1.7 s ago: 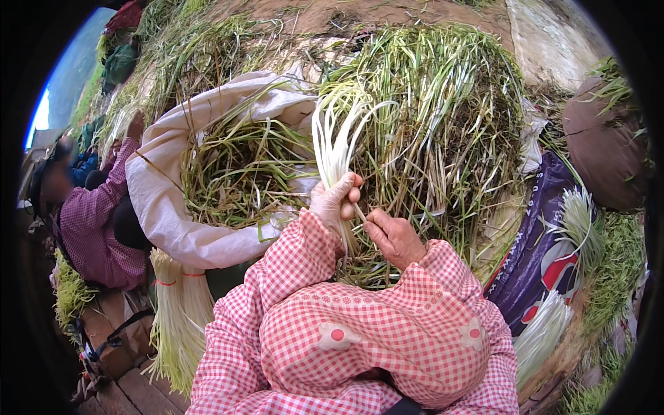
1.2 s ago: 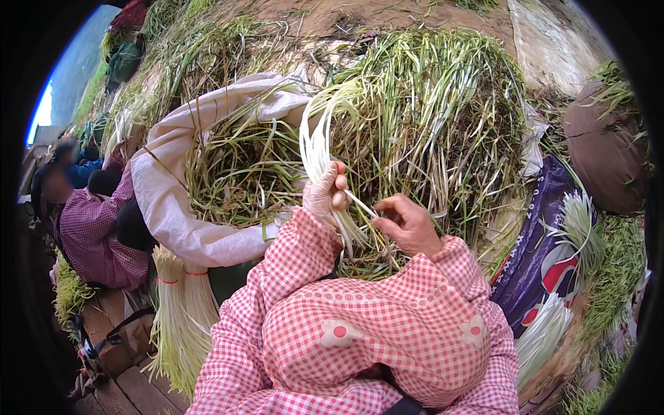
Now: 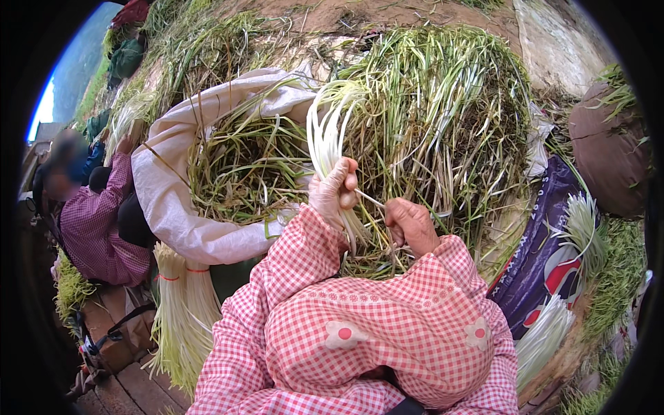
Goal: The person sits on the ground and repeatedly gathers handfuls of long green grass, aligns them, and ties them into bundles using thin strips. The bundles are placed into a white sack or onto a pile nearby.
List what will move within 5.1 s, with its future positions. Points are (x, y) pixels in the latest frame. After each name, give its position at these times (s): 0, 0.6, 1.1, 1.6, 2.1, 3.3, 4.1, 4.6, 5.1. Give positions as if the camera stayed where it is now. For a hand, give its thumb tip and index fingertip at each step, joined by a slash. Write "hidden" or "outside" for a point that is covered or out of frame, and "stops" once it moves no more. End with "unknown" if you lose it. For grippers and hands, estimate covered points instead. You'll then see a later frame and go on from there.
bunch of peeled white stalks: (328, 156) (297, 151) (323, 153) (333, 155) (342, 156) (346, 158) (315, 149) (316, 150) (336, 154)
single green stalk: hidden hidden hidden hidden hidden hidden hidden (436, 142) (425, 149)
left hand: (341, 160)/(349, 165) (322, 158)/(331, 165) (337, 162)/(347, 166) (348, 166)/(359, 171) (357, 170)/(368, 175) (356, 171)/(366, 178) (327, 160)/(338, 166) (329, 163)/(341, 166) (357, 172)/(360, 174)
right hand: (384, 210)/(387, 226) (411, 244)/(410, 249) (373, 213)/(374, 215) (373, 215)/(380, 214) (374, 206)/(377, 199) (396, 183)/(394, 184) (438, 187)/(439, 180) (428, 176)/(431, 175) (415, 194)/(418, 187)

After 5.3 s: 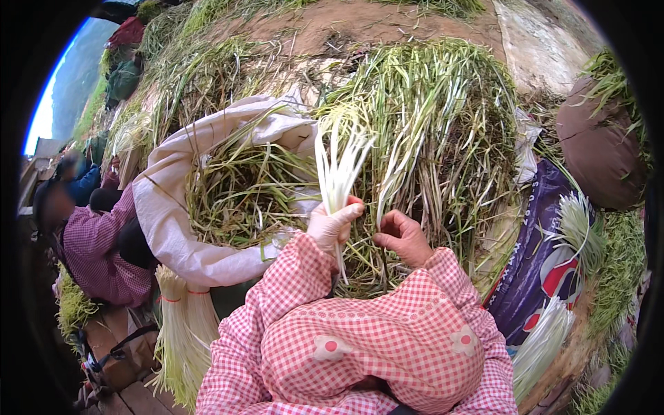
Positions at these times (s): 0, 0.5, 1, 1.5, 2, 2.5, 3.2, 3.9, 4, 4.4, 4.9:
bunch of peeled white stalks: (336, 185) (334, 184) (341, 183) (346, 183) (325, 179) (281, 171) (298, 172) (338, 182) (338, 182) (338, 183) (319, 177)
single green stalk: (385, 192) (360, 212) hidden hidden hidden hidden hidden hidden hidden hidden hidden
left hand: (360, 205)/(356, 201) (354, 201)/(350, 198) (364, 206)/(362, 195) (360, 208)/(361, 195) (344, 194)/(347, 183) (293, 173)/(303, 178) (309, 174)/(319, 177) (349, 192)/(358, 199) (349, 192)/(359, 198) (349, 193)/(362, 199) (330, 184)/(345, 192)
right hand: (375, 238)/(380, 228) (381, 229)/(380, 230) (394, 235)/(396, 231) (454, 195)/(454, 191) (372, 245)/(370, 241) (422, 262)/(420, 265) (374, 247)/(374, 239) (366, 225)/(364, 225) (370, 223)/(367, 224) (377, 221)/(376, 223) (446, 205)/(439, 209)

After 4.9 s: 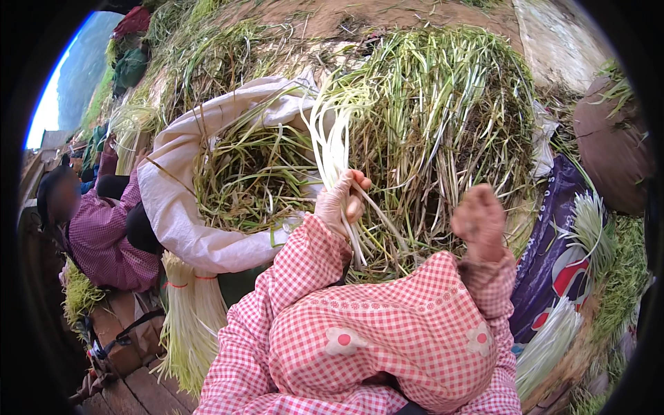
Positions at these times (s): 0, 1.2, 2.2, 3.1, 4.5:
bunch of peeled white stalks: (333, 161) (352, 166) (358, 170) (350, 166) (289, 149)
left hand: (345, 168)/(360, 176) (362, 177)/(379, 172) (376, 192)/(380, 189) (366, 181)/(370, 187) (305, 164)/(315, 163)
right hand: (466, 195)/(458, 199) (390, 199)/(392, 202) (416, 173)/(408, 187) (393, 200)/(394, 201) (416, 180)/(418, 177)

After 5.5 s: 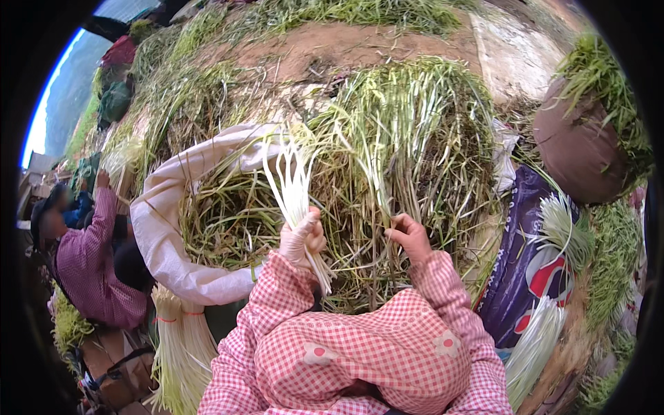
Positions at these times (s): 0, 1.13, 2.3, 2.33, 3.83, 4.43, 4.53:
bunch of peeled white stalks: (295, 202) (298, 206) (335, 213) (332, 213) (323, 207) (332, 211) (333, 211)
single green stalk: (380, 192) hidden (372, 216) (368, 216) (344, 229) (362, 213) (366, 213)
left hand: (313, 212)/(316, 213) (313, 213)/(315, 213) (355, 236)/(350, 227) (353, 234)/(348, 226) (341, 220)/(338, 219) (349, 233)/(345, 228) (353, 236)/(348, 229)
right hand: (386, 229)/(386, 223) (453, 246)/(458, 229) (373, 236)/(369, 236) (376, 235)/(371, 234) (354, 249)/(356, 242) (356, 242)/(354, 228) (356, 242)/(356, 229)

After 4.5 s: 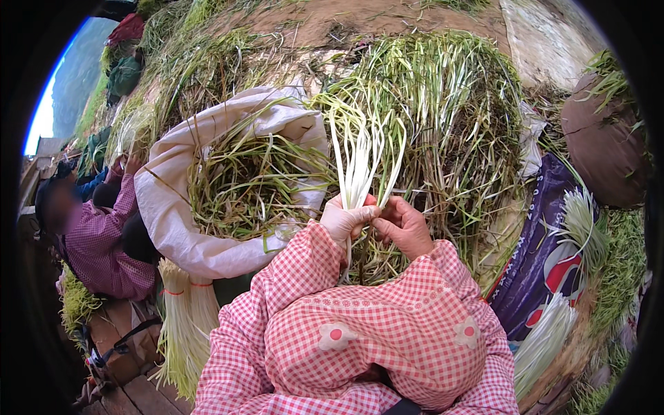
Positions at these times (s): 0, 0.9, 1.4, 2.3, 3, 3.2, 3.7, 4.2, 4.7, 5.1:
bunch of peeled white stalks: (355, 181) (359, 171) (259, 153) (273, 158) (323, 168) (337, 174) (287, 162) (327, 166) (295, 166) (318, 167)
single green stalk: hidden hidden hidden (380, 153) (373, 177) (366, 181) hidden hidden hidden hidden
left hand: (375, 208)/(370, 201) (376, 191)/(375, 188) (269, 152)/(276, 154) (295, 164)/(301, 166) (351, 184)/(344, 179) (365, 193)/(356, 184) (314, 169)/(305, 166) (347, 184)/(345, 174) (317, 175)/(318, 167) (336, 179)/(334, 171)
right hand: (378, 215)/(378, 201) (386, 184)/(386, 173) (436, 255)/(431, 259) (387, 189)/(395, 191) (383, 236)/(382, 227) (371, 235)/(372, 222) (420, 243)/(421, 245) (371, 204)/(367, 199) (438, 262)/(439, 258) (363, 223)/(366, 220)

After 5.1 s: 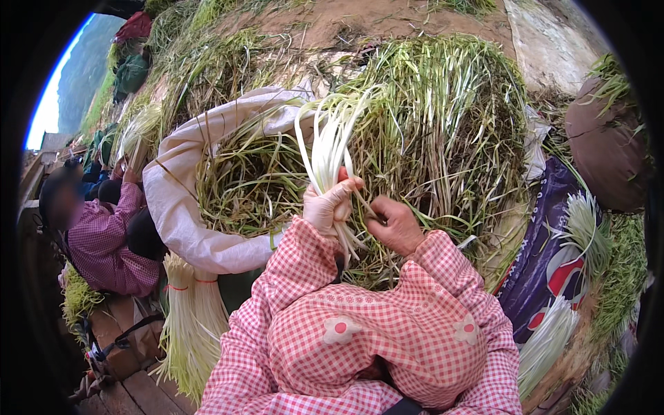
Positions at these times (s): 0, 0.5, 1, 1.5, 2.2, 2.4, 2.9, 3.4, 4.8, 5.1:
bunch of peeled white stalks: (327, 166) (300, 161) (341, 165) (290, 158) (293, 158) (293, 158) (333, 165) (309, 162) (332, 171) (344, 173)
single green stalk: hidden hidden hidden hidden hidden hidden hidden (438, 146) (359, 189) (373, 186)
left hand: (344, 178)/(342, 170) (317, 170)/(318, 162) (357, 178)/(362, 177) (296, 162)/(309, 159) (301, 164)/(311, 162) (302, 161)/(312, 160) (358, 175)/(356, 175) (330, 171)/(330, 170) (359, 192)/(349, 182) (367, 195)/(362, 183)
right hand: (369, 222)/(372, 219) (411, 237)/(409, 204) (376, 223)/(374, 212) (459, 267)/(462, 268) (478, 255)/(474, 261) (467, 270)/(465, 261) (379, 235)/(377, 229) (442, 178)/(442, 177) (393, 245)/(397, 248) (425, 217)/(423, 211)

